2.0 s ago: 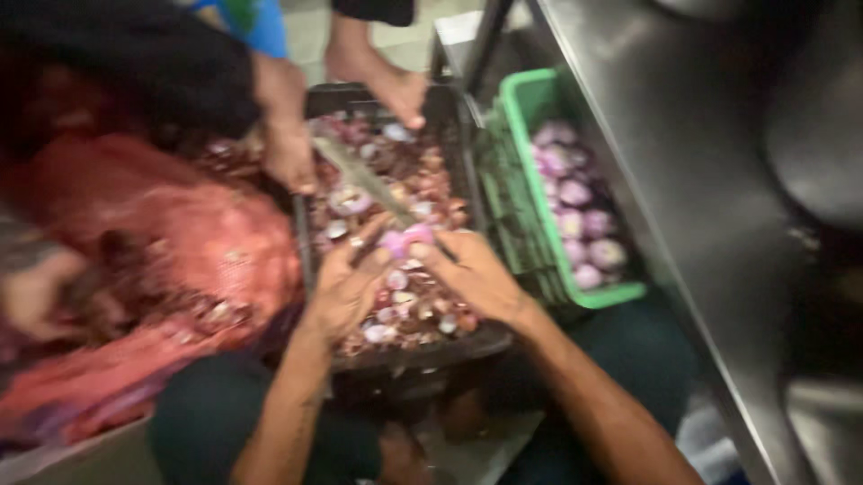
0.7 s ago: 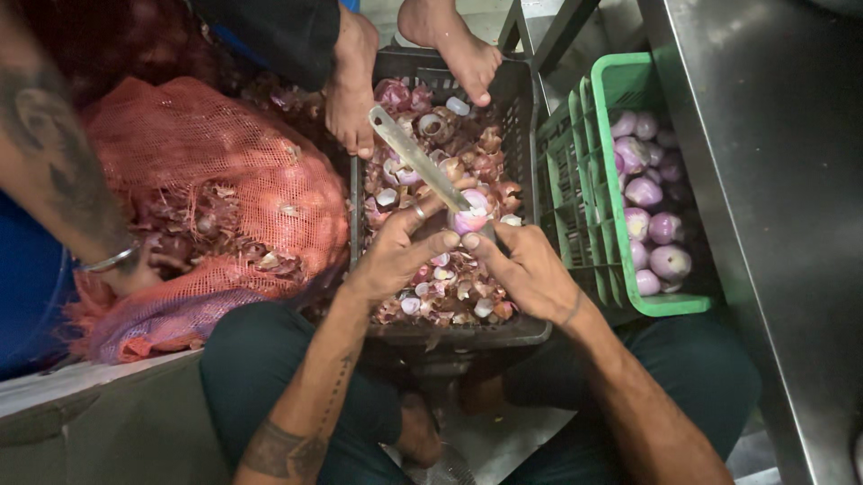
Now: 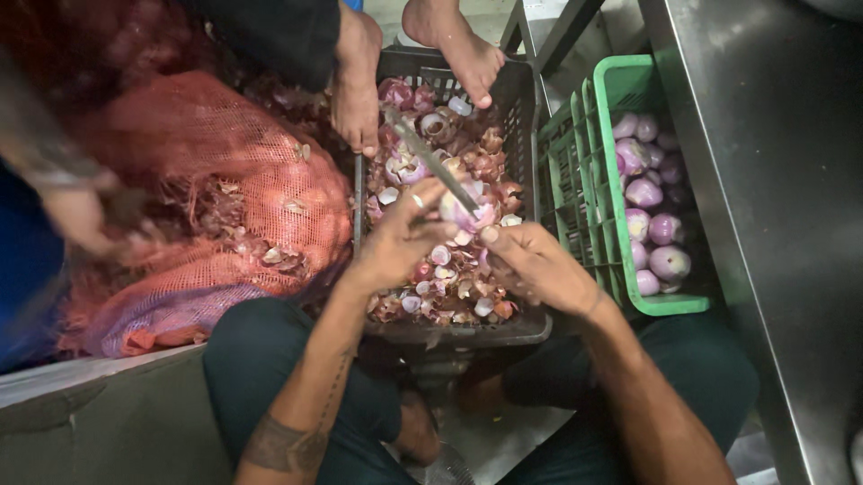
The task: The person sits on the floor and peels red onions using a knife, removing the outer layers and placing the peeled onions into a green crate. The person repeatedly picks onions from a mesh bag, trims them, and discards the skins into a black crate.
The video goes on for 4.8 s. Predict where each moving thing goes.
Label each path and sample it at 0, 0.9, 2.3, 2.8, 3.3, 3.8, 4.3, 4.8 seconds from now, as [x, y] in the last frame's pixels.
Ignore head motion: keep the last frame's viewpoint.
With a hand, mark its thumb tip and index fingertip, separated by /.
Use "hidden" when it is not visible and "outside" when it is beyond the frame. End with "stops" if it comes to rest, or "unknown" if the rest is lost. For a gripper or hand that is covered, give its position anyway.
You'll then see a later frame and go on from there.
long steel knife: [445, 175] [512, 176] [426, 292] [421, 295] [418, 286] [452, 245] [429, 185] [447, 164]
peeled red onion: [468, 209] [428, 170] hidden hidden hidden hidden hidden hidden
pale-skinned red onion: hidden hidden hidden hidden hidden [200, 195] [431, 257] [451, 223]
left hand: [458, 229]/[463, 178] [425, 192]/[424, 149] [599, 482]/[596, 440] [156, 170]/[122, 172] [158, 188]/[102, 195] [177, 176]/[200, 174] [416, 210]/[455, 238] [440, 220]/[456, 206]
right hand: [490, 230]/[513, 272] [512, 227]/[549, 232] [441, 311]/[472, 303] [442, 317]/[458, 297] [433, 306]/[452, 285] [463, 274]/[481, 259] [441, 247]/[446, 238] [461, 230]/[463, 214]

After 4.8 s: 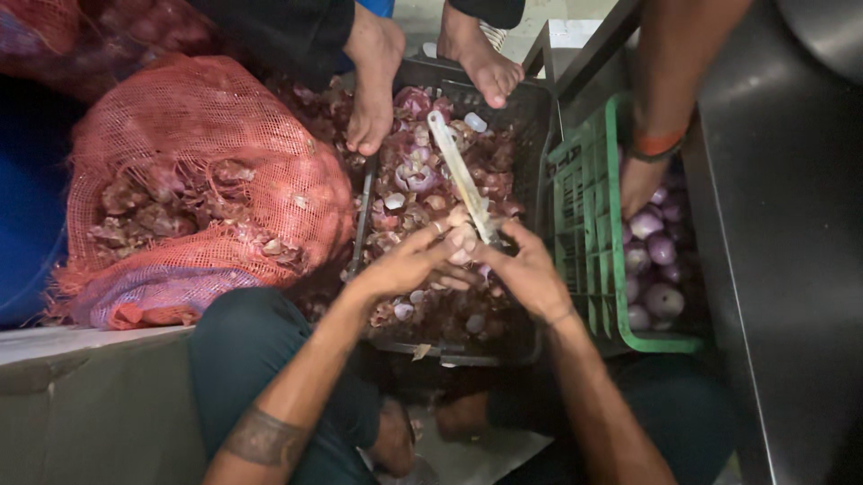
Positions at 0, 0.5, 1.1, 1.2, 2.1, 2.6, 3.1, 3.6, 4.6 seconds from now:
long steel knife: [464, 182] [474, 174] [497, 163] [497, 167] [436, 197] [425, 207] [419, 205] [421, 204] [429, 204]
pale-skinned red onion: [461, 240] [459, 239] [464, 244] [460, 247] [427, 240] [436, 250] [436, 249] [441, 253] [440, 245]
left hand: [451, 236]/[468, 224] [454, 221]/[469, 231] [465, 233]/[481, 221] [452, 220]/[475, 223] [419, 211]/[444, 235] [433, 232]/[443, 232] [425, 220]/[449, 229] [431, 226]/[454, 228] [429, 221]/[446, 225]
right hand: [472, 248]/[475, 233] [477, 245]/[479, 240] [499, 240]/[499, 237] [499, 242]/[499, 239] [465, 248]/[479, 246] [430, 271]/[463, 263] [432, 264]/[464, 274] [443, 252]/[458, 276] [430, 277]/[476, 256]

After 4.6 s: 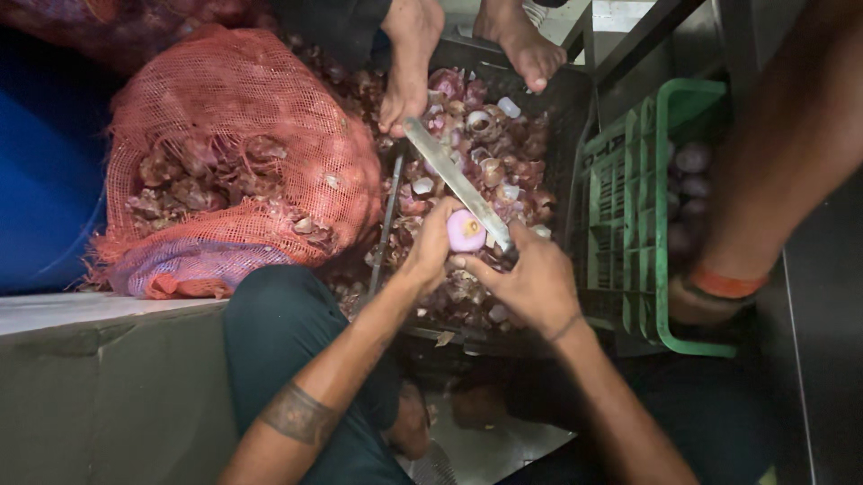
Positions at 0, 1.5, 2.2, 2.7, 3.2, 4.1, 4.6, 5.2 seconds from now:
long steel knife: [461, 187] [451, 186] [454, 187] [514, 220] [477, 259] [444, 266] [447, 251] [478, 208]
pale-skinned red onion: [467, 230] [464, 234] [456, 228] [475, 181] hidden hidden hidden hidden
left hand: [457, 205]/[474, 210] [456, 228]/[448, 219] [451, 228]/[440, 205] [462, 169]/[477, 165] [478, 164]/[474, 146] [206, 145]/[140, 134] [247, 160]/[193, 165] [371, 149]/[380, 158]
right hand: [459, 263]/[506, 244] [481, 241]/[483, 272] [482, 241]/[473, 279] [524, 248]/[532, 258] [477, 283]/[507, 288] [460, 301]/[497, 297] [457, 290]/[486, 290] [488, 264]/[511, 261]

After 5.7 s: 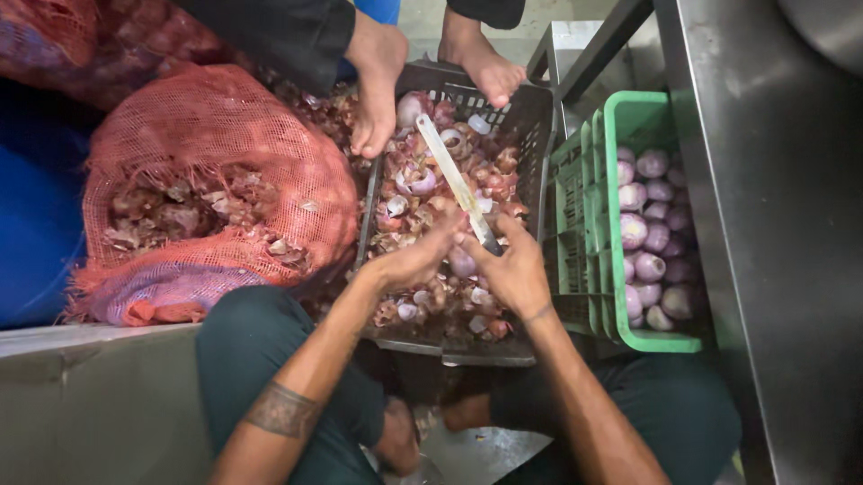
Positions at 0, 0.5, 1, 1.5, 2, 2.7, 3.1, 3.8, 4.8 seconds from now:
long steel knife: [460, 186] [472, 176] [482, 164] [483, 157] [510, 149] [489, 163] [496, 181] [473, 179] [466, 167]
small purple onion: [461, 256] [463, 248] [461, 231] [458, 225] [459, 230] [465, 232] [463, 225] [470, 225] [453, 213]
left hand: [458, 223]/[481, 239] [464, 265]/[465, 222] [463, 248]/[460, 207] [457, 236]/[455, 199] [457, 242]/[459, 203] [449, 226]/[464, 206] [454, 229]/[469, 205] [456, 234]/[477, 204] [460, 233]/[451, 197]
right hand: [460, 239]/[472, 230] [477, 234]/[479, 232] [474, 230]/[477, 226] [478, 234]/[480, 222] [500, 225]/[502, 225] [478, 239]/[485, 224] [502, 220]/[517, 224] [472, 245]/[488, 236] [491, 225]/[489, 263]

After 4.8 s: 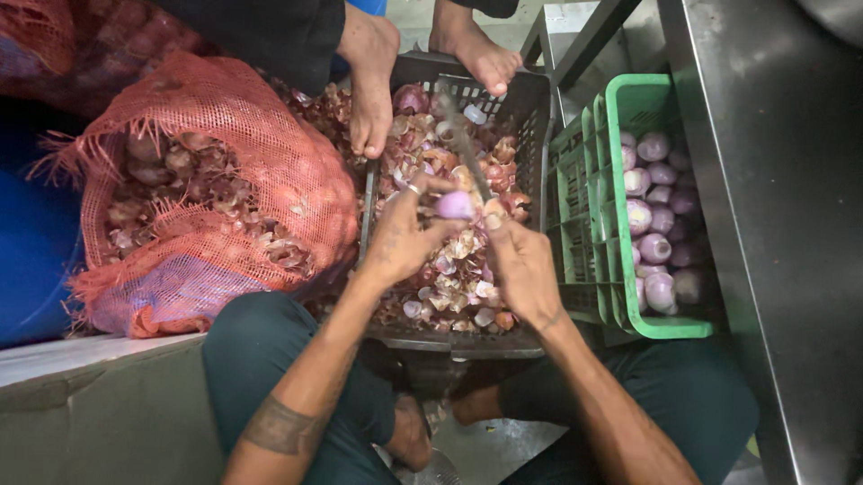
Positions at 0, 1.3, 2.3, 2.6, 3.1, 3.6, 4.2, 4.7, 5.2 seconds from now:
long steel knife: [468, 158] [494, 146] [506, 161] [484, 223] [406, 240] [412, 266] [421, 257] [445, 172] [458, 167]
small purple onion: [454, 206] [433, 183] [463, 210] [459, 208] [633, 234] stops
large pink-skinned onion: hidden hidden hidden hidden hidden hidden hidden [342, 163] [454, 219]
left hand: [463, 227]/[451, 189] [453, 206]/[442, 165] [438, 209]/[469, 189] [441, 207]/[465, 190] [545, 203]/[546, 163] [146, 138]/[137, 135] [158, 141]/[124, 148] [304, 149]/[345, 156] [435, 235]/[454, 194]
right hand: [496, 218]/[494, 257] [509, 215]/[501, 257] [512, 221]/[527, 206] [476, 248]/[496, 236] [435, 276]/[457, 269] [425, 290]/[446, 276] [435, 281]/[453, 269] [490, 228]/[487, 242] [465, 241]/[485, 244]

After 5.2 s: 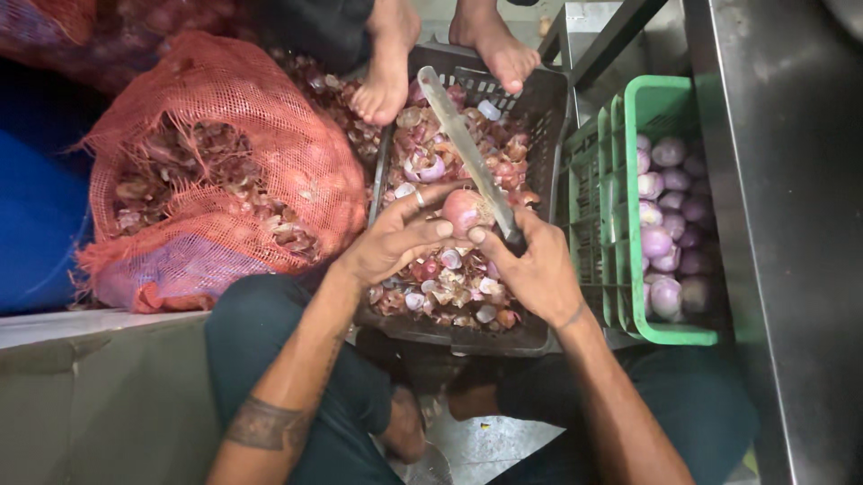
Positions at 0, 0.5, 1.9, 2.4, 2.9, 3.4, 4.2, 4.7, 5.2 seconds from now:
large pink-skinned onion: [465, 213] [474, 220] [471, 220] [471, 220] [472, 220] [476, 227] [474, 227] [469, 224] [457, 212]
left hand: [445, 228]/[466, 188] [457, 241]/[470, 195] [458, 235]/[475, 195] [456, 231]/[474, 199] [461, 233]/[471, 201] [458, 229]/[481, 211] [455, 226]/[478, 212] [467, 236]/[472, 202] [468, 224]/[452, 188]
right hand: [474, 235]/[494, 240] [477, 229]/[480, 237] [484, 226]/[485, 237] [478, 231]/[498, 249] [483, 226]/[490, 234] [469, 247]/[494, 230] [465, 243]/[492, 251] [483, 227]/[485, 259] [490, 222]/[494, 260]

